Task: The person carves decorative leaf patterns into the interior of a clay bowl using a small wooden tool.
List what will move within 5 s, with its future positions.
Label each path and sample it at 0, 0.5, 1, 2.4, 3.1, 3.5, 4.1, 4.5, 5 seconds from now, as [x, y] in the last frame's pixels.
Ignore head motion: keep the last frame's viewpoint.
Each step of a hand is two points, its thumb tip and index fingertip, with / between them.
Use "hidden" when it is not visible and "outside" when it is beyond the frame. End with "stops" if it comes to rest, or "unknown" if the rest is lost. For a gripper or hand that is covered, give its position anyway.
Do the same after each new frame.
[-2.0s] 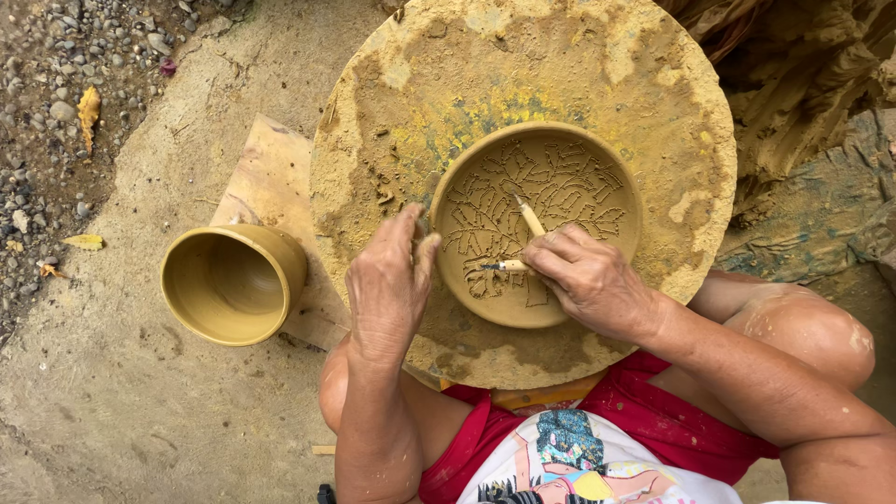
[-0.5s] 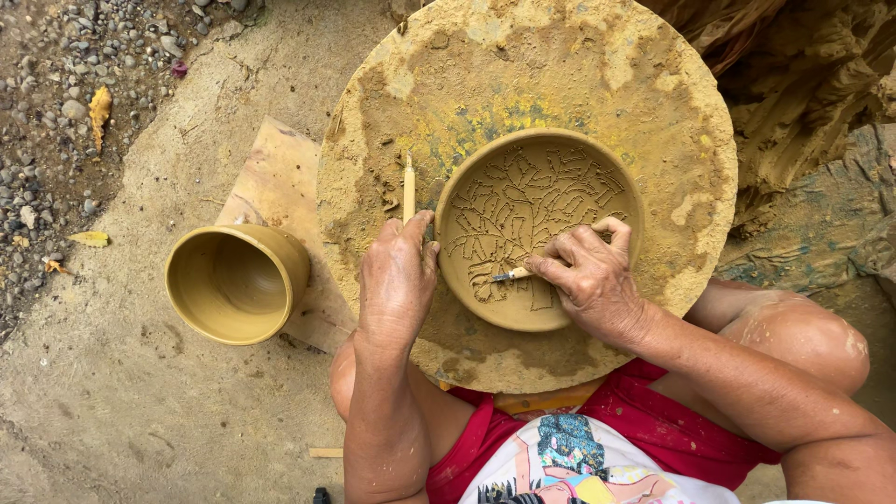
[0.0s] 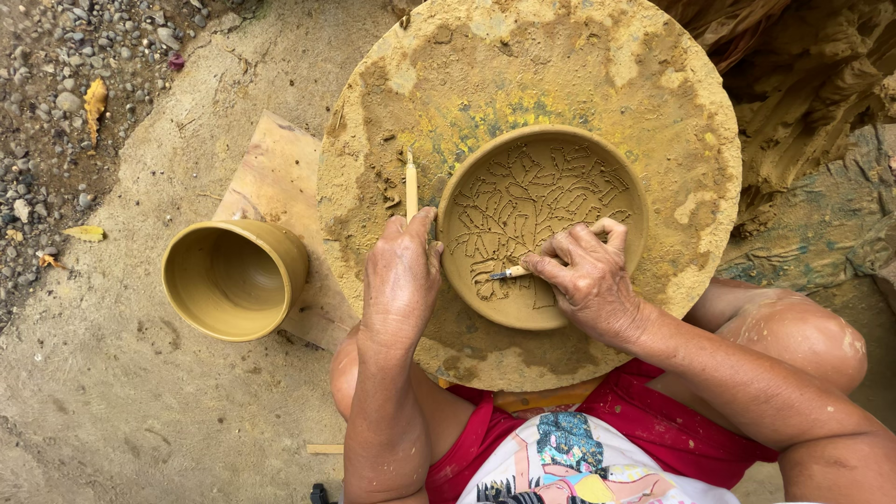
wooden carving tool with dark blade: [518, 272] [515, 271] [513, 275] [524, 273] [518, 271] [515, 270] [512, 266] [520, 241] [525, 276]
wooden tool with wire loop tip: [412, 196] [414, 197] [415, 195] [410, 187] [417, 194] [420, 195] [420, 190] [479, 197] [396, 176]
left hand: [438, 245]/[427, 211] [440, 244]/[431, 210] [440, 242]/[425, 214] [436, 238]/[423, 220] [446, 243]/[433, 223] [449, 244]/[436, 223] [457, 237]/[435, 218] [496, 247]/[477, 242] [433, 221]/[417, 209]
right hand: [544, 265]/[526, 263] [533, 269]/[520, 264] [538, 267]/[523, 266] [556, 269]/[535, 261] [533, 265]/[530, 265] [532, 268]/[528, 265] [523, 266]/[520, 262] [537, 242]/[533, 233] [557, 269]/[537, 267]

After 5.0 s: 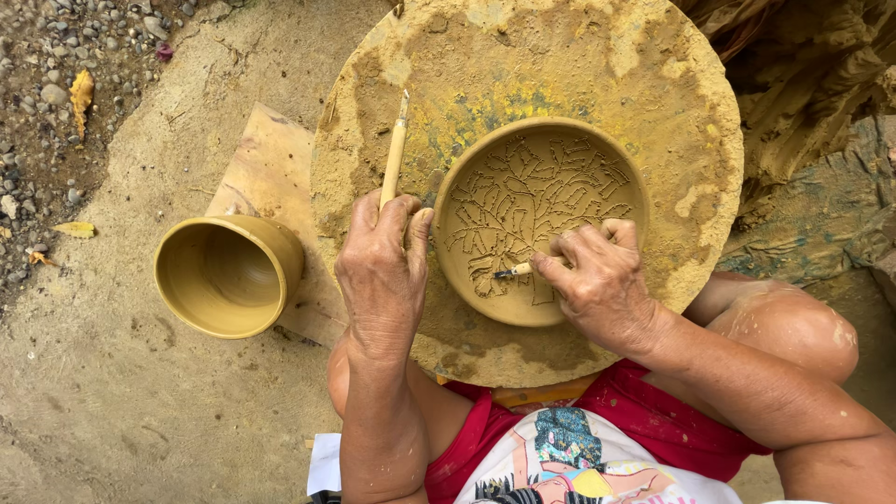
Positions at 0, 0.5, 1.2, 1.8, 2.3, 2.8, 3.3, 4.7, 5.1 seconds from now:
wooden carving tool with dark blade: [524, 269] [523, 267] [513, 265] [525, 247] [528, 237] [512, 251] [510, 246] [509, 231] [504, 233]
wooden tool with wire loop tip: [392, 168] [409, 173] [415, 176] [424, 172] [481, 193] [394, 169] [404, 169] [399, 184] [407, 189]
left hand: [430, 214]/[414, 202] [445, 219]/[426, 203] [453, 223]/[432, 207] [469, 231]/[441, 210] [492, 247]/[477, 235] [428, 214]/[415, 194] [441, 222]/[422, 195] [432, 232]/[419, 200] [440, 236]/[426, 205]
right hand: [556, 262]/[536, 260] [555, 268]/[535, 258] [529, 262]/[523, 259] [544, 250]/[543, 240] [550, 236]/[551, 230] [531, 249]/[522, 241] [533, 245]/[523, 240] [541, 228]/[519, 220] [525, 225]/[512, 223]

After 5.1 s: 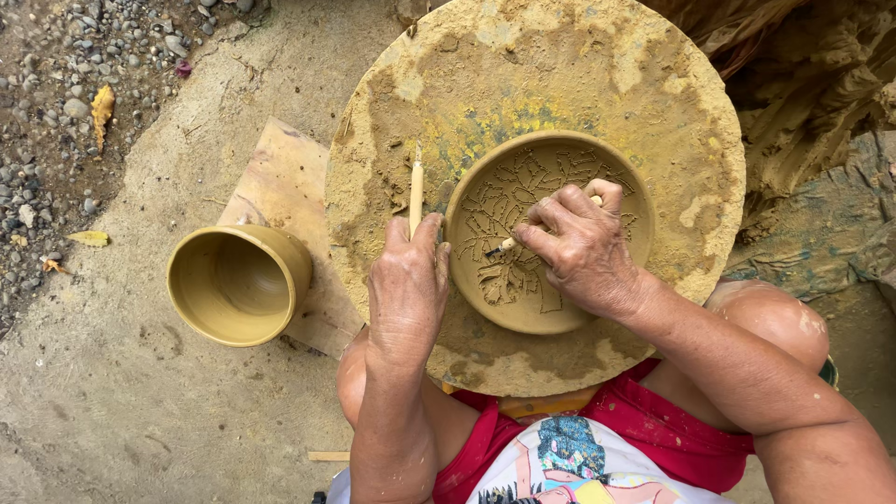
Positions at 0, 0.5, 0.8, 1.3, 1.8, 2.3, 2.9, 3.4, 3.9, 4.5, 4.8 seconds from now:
wooden carving tool with dark blade: [510, 244] [506, 245] [507, 248] [507, 240] [537, 226] [504, 243] [517, 253] [516, 248] [520, 253] [514, 257] [512, 256]
wooden tool with wire loop tip: [416, 200] [422, 201] [422, 201] [423, 202] [424, 201] [425, 195] [489, 215] [488, 211] [400, 179] [409, 185] [412, 186]
left hand: [447, 246]/[434, 216] [450, 250]/[439, 215] [449, 250]/[439, 215] [453, 251]/[439, 216] [455, 251]/[442, 214] [456, 243]/[442, 210] [473, 256]/[473, 255] [472, 256]/[471, 249] [438, 231]/[418, 200] [449, 238]/[426, 206] [452, 240]/[429, 207]
right hand: [530, 235]/[518, 234] [530, 238]/[516, 238] [528, 243]/[516, 241] [525, 231]/[514, 232] [517, 253]/[504, 240] [511, 244]/[509, 238] [533, 245]/[527, 245] [528, 246]/[526, 239] [530, 243]/[528, 242] [527, 265]/[522, 244] [531, 257]/[523, 247]

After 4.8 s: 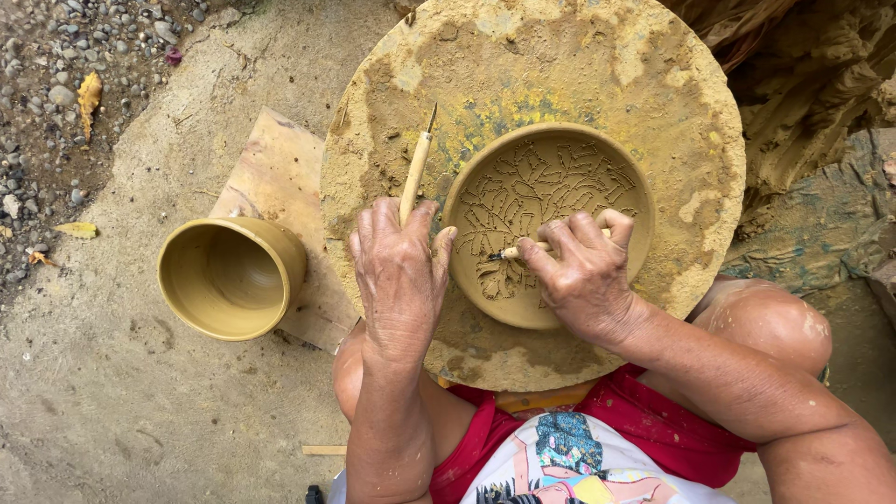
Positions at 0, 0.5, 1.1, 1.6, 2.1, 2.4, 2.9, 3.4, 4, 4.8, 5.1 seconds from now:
wooden carving tool with dark blade: [512, 252] [521, 237] [517, 248] [513, 245] [508, 247] [506, 253] [533, 238] [515, 252] [508, 252] [532, 235] [509, 254]
wooden tool with wire loop tip: [413, 179] [465, 188] [397, 175] [406, 174] [418, 179] [416, 180] [478, 192] [420, 179] [427, 178] [463, 193] [393, 178]
left hand: [453, 235]/[430, 201] [497, 252]/[481, 221] [432, 220]/[421, 205] [449, 229]/[430, 205] [461, 233]/[438, 204] [459, 231]/[436, 205] [491, 249]/[483, 232] [471, 233]/[438, 206] [477, 234]/[444, 205] [484, 243]/[469, 242] [427, 225]/[421, 198]
right hand: [532, 253]/[525, 243] [534, 242]/[538, 226] [531, 242]/[528, 239] [532, 249]/[524, 232] [521, 257]/[517, 238] [525, 265]/[519, 246] [561, 244]/[553, 231] [532, 258]/[526, 242] [524, 263]/[518, 243] [545, 235]/[552, 225] [524, 251]/[522, 244]

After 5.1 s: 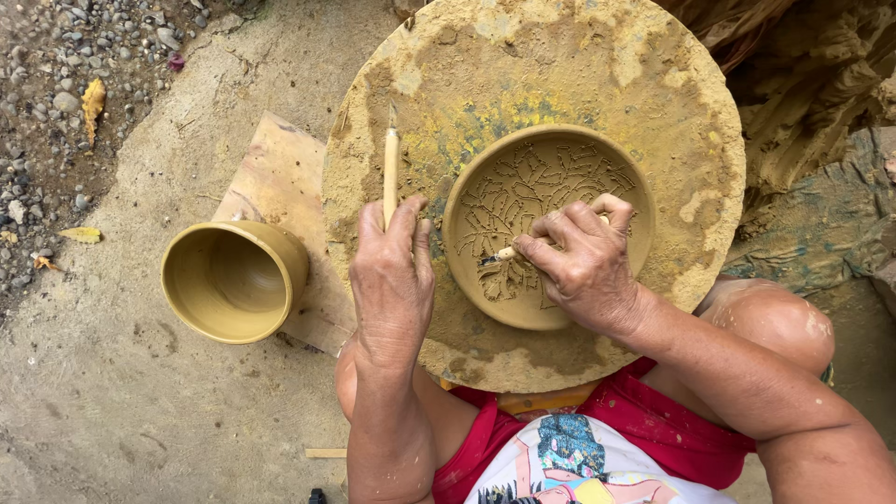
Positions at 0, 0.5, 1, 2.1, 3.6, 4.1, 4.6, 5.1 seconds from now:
wooden carving tool with dark blade: [507, 253] [510, 258] [502, 248] [527, 252] [511, 271] [506, 270] [510, 269] [514, 257]
wooden tool with wire loop tip: [391, 179] [410, 190] [412, 191] [416, 193] [423, 198] [424, 199] [424, 198] [464, 198]
left hand: [425, 225]/[418, 198] [443, 238]/[434, 208] [446, 239]/[436, 211] [449, 239]/[437, 211] [451, 243]/[442, 219] [453, 245]/[444, 220] [455, 242]/[444, 219] [488, 253]/[473, 242]
right hand: [522, 250]/[520, 243] [531, 252]/[520, 248] [529, 254]/[513, 239] [549, 247]/[541, 241] [534, 287]/[517, 264] [529, 286]/[513, 264] [534, 282]/[520, 266] [536, 272]/[533, 251]

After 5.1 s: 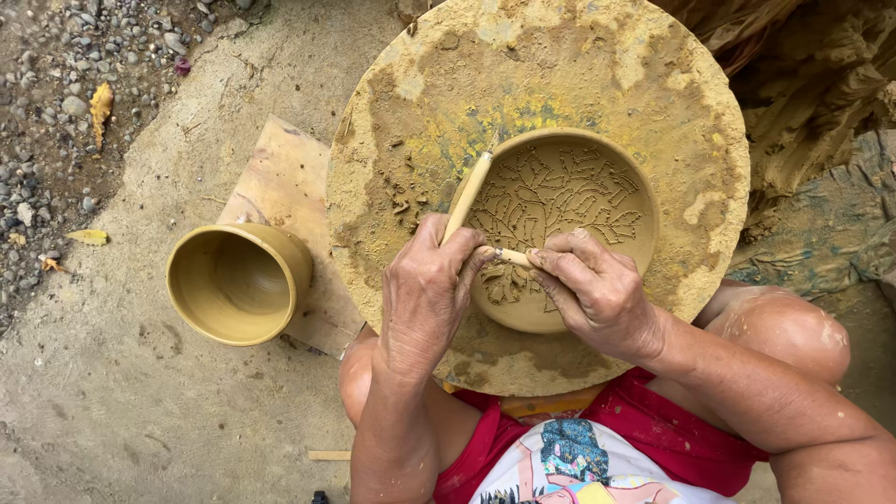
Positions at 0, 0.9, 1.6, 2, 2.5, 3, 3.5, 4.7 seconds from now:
wooden carving tool with dark blade: [517, 258] [523, 275] [520, 273] [521, 264] [520, 274] [516, 273] [520, 267] [518, 255]
wooden tool with wire loop tip: [466, 199] [419, 200] [428, 200] [464, 200] [408, 192] [422, 199] [423, 191] [416, 190]
left hand: [490, 254]/[476, 242] [452, 238]/[440, 224] [464, 245]/[446, 224] [488, 255]/[474, 242] [452, 235]/[434, 224] [465, 243]/[445, 224] [462, 240]/[444, 218] [448, 227]/[434, 230]
right hand: [538, 272]/[536, 252] [545, 284]/[536, 271] [540, 279]/[527, 274] [543, 274]/[542, 260] [546, 285]/[535, 270] [540, 285]/[528, 271] [543, 275]/[531, 265] [547, 266]/[537, 250]

